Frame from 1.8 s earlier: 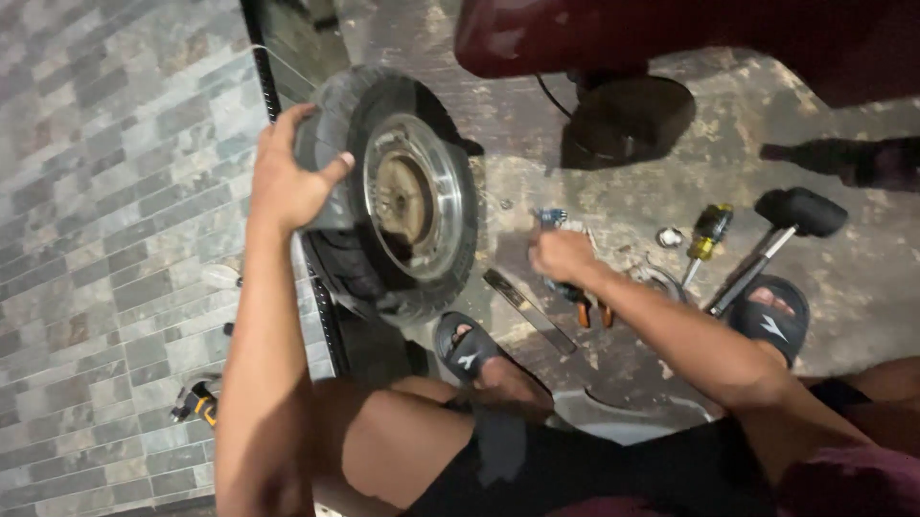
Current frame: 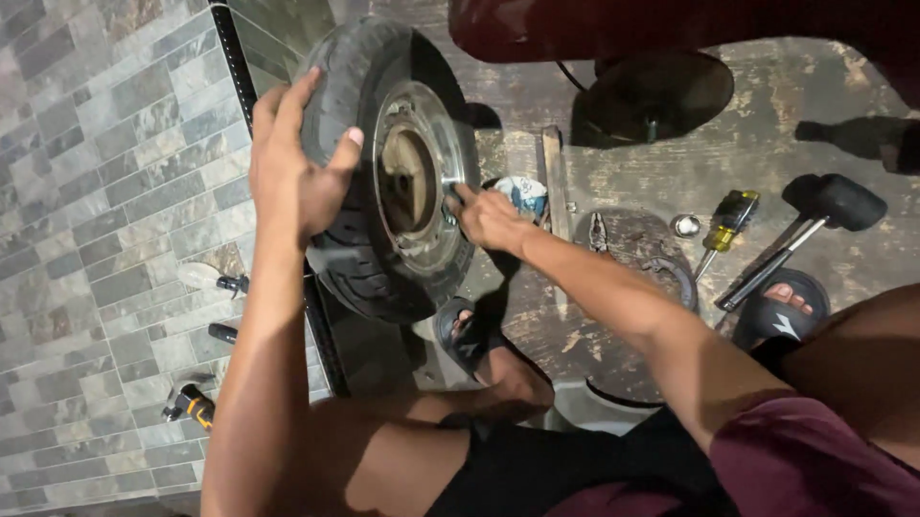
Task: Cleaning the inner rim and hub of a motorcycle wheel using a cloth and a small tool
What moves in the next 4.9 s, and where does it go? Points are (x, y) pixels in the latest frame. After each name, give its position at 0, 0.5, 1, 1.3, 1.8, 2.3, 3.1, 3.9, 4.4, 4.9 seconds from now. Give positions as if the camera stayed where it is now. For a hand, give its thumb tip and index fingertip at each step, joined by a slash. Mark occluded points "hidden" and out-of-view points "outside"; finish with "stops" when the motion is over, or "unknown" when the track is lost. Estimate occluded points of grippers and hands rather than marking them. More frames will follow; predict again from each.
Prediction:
motorcycle wheel with black tire: (391, 175) (392, 174) (395, 185) (402, 186) (428, 187) (447, 162) (470, 168) (476, 192) (436, 221) (413, 203)
blue and white patterned cloth: (517, 198) (519, 202) (532, 268) (539, 244) (552, 225) (588, 171) (615, 174) (596, 161) (537, 167) (450, 169)
left hand: (353, 142)/(313, 77) (348, 142)/(308, 78) (345, 140)/(304, 81) (361, 138)/(309, 75) (375, 102)/(299, 88) (402, 132)/(352, 68) (435, 223)/(405, 110) (479, 243)/(408, 162) (416, 212)/(329, 182) (374, 150)/(304, 136)
right hand: (475, 200)/(469, 183) (484, 217)/(447, 202) (516, 240)/(523, 246) (556, 242)/(535, 210) (535, 247)/(523, 199) (558, 168)/(553, 135) (593, 160)/(586, 123) (581, 112)/(577, 100) (549, 133)/(550, 125) (433, 178)/(441, 168)

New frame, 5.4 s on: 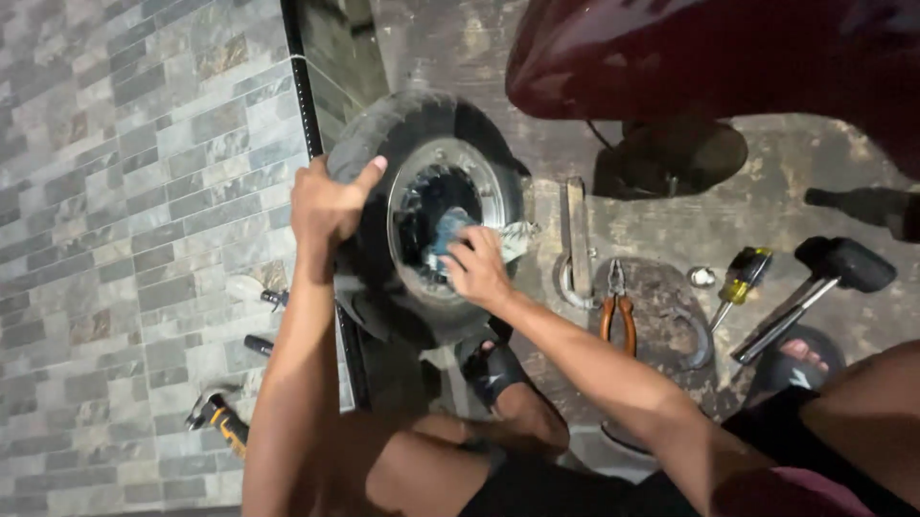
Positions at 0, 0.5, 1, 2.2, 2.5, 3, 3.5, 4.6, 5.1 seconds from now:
blue and white patterned cloth: (467, 237) (448, 193) (473, 209) (512, 238) (508, 265) (493, 278) (490, 299) (510, 279) (500, 259)
left hand: (383, 168)/(329, 168) (385, 169)/(329, 166) (384, 176)/(329, 171) (387, 171)/(333, 166) (397, 181)/(340, 163) (397, 175)/(342, 159) (402, 182)/(347, 163) stops
right hand: (439, 256)/(447, 251) (439, 207)/(448, 204) (448, 197)/(457, 196) (519, 239)/(529, 224) (492, 285)/(490, 271) (479, 288)/(476, 282) (461, 302)/(457, 295) (509, 277)/(515, 272) (478, 285)/(475, 273)

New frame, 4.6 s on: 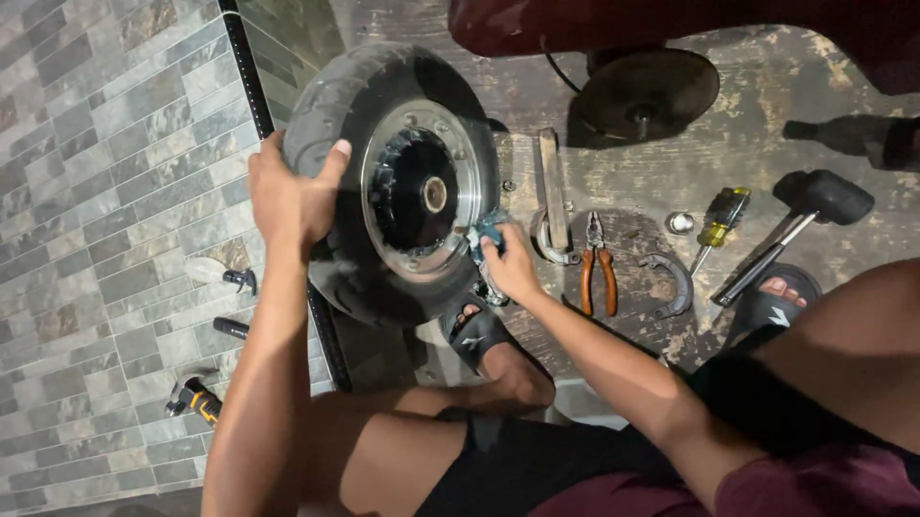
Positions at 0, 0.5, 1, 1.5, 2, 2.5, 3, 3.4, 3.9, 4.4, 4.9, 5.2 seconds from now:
motorcycle wheel with black tire: (398, 187) (396, 181) (390, 180) (393, 191) (391, 198) (391, 212) (349, 245) stops
blue and white patterned cloth: (487, 241) (474, 221) (473, 230) (491, 214) (496, 220) (498, 218) (456, 215) (467, 212) (450, 228) (461, 215) (463, 205) (466, 201)
left hand: (346, 150)/(285, 138) (349, 147)/(281, 134) (346, 147)/(282, 134) (340, 153)/(278, 147) (304, 160)/(262, 180) (308, 158)/(257, 127) (404, 211)/(413, 174) (365, 365)/(393, 311) (428, 365)/(426, 334) (417, 372)/(436, 338) (430, 369)/(451, 350) (369, 364)/(423, 311)
right hand: (486, 239)/(491, 233) (453, 251)/(449, 238) (480, 241)/(470, 226) (496, 222)/(486, 206) (493, 232)/(485, 211) (502, 217)/(495, 199) (465, 206)/(452, 184) (473, 191)/(454, 178) (461, 217)/(441, 207) (474, 199)/(454, 187) (474, 194)/(454, 182) (479, 179)/(459, 163)

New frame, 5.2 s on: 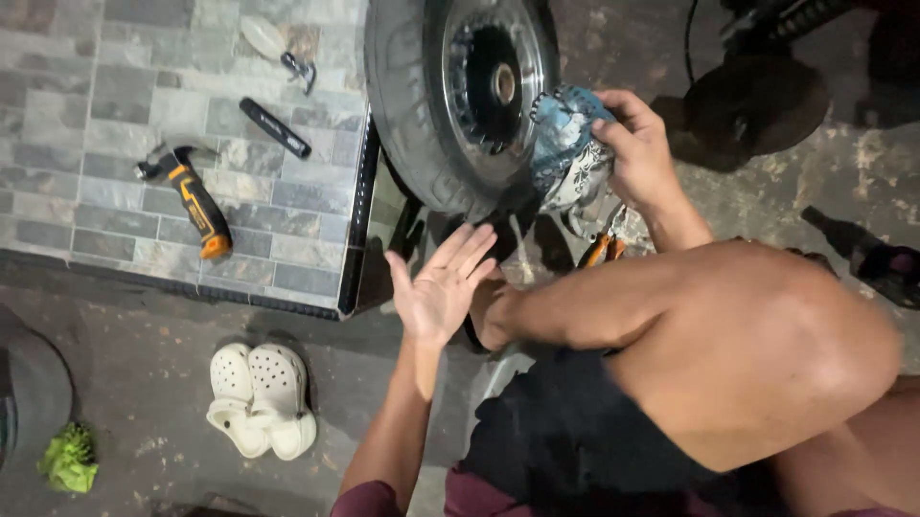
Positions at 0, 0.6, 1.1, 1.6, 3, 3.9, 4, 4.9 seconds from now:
motorcycle wheel with black tire: (463, 89) (463, 89) (463, 89) (463, 89) (463, 89) (467, 99) (470, 98) (477, 102)
blue and white patterned cloth: (571, 141) (579, 106) (570, 165) (570, 204) (602, 129) (536, 156) (533, 157) (536, 142)
left hand: (385, 250)/(468, 225) (509, 116)/(581, 107) (586, 108)/(585, 73) (638, 95)/(623, 110) outside (412, 7)/outside (416, 8)/outside outside
right hand: (599, 127)/(590, 100) (571, 135)/(571, 106) (574, 154)/(584, 97) (634, 146)/(567, 147) (649, 97)/(624, 100) (533, 158)/(554, 155) (536, 164)/(557, 154) (528, 155)/(528, 139)

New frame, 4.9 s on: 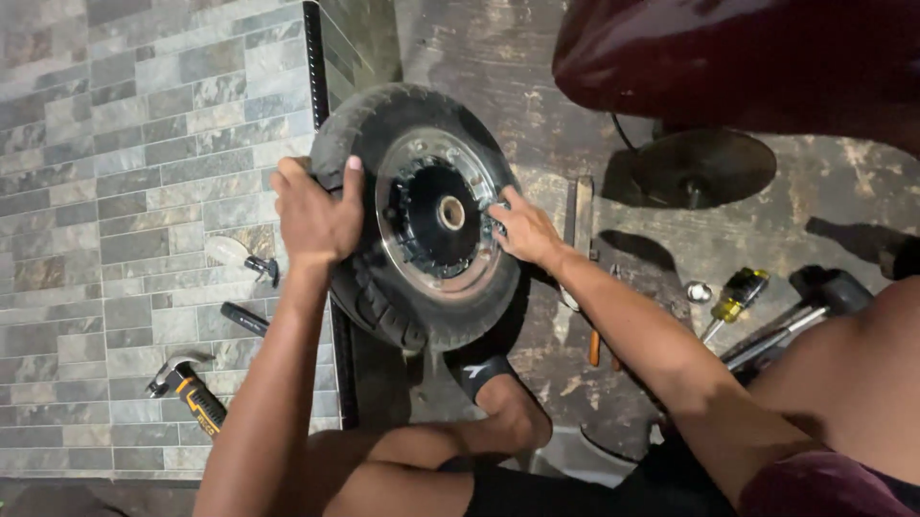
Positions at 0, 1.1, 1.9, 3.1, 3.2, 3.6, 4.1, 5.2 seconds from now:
motorcycle wheel with black tire: (423, 215) (413, 214) (407, 218) stops
blue and white patterned cloth: (499, 215) (504, 220) (501, 258) (502, 267) (503, 266) (508, 265) (502, 251) (509, 212)
right hand: (495, 229)/(491, 215) (502, 235)/(494, 216) (504, 263)/(497, 236) (497, 259)/(483, 241) (494, 259)/(482, 242) (503, 259)/(492, 242) (502, 275)/(494, 249) (511, 232)/(503, 215)

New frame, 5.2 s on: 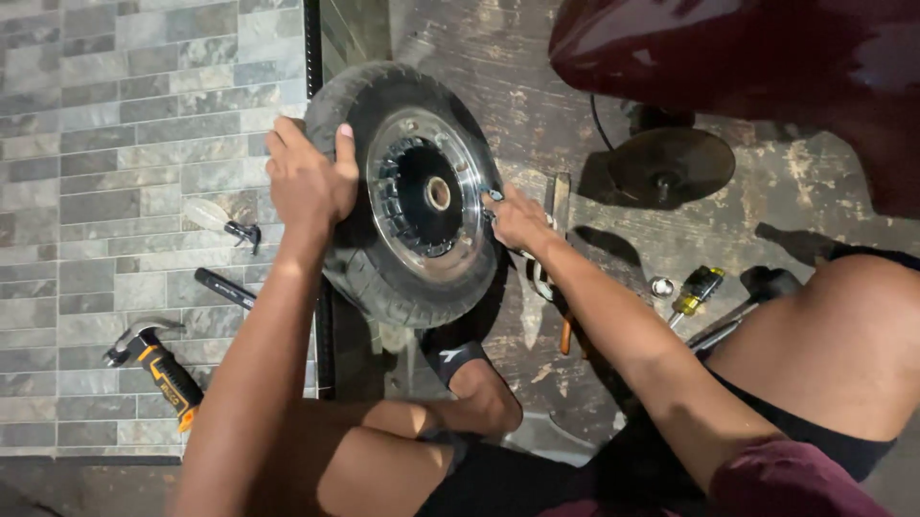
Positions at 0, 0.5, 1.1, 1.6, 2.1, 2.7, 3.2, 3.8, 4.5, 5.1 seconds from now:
blue and white patterned cloth: (494, 204) (492, 237) (478, 179) (480, 178) (480, 178) (479, 189) (478, 179) (482, 239) (447, 253) (464, 253)
right hand: (496, 223)/(489, 207) (494, 222)/(482, 215) (479, 204)/(466, 181) (482, 200)/(469, 177) (477, 203)/(469, 179) (475, 211)/(464, 187) (474, 204)/(468, 180) (478, 260)/(470, 238) (453, 273)/(434, 258) (444, 274)/(428, 256)

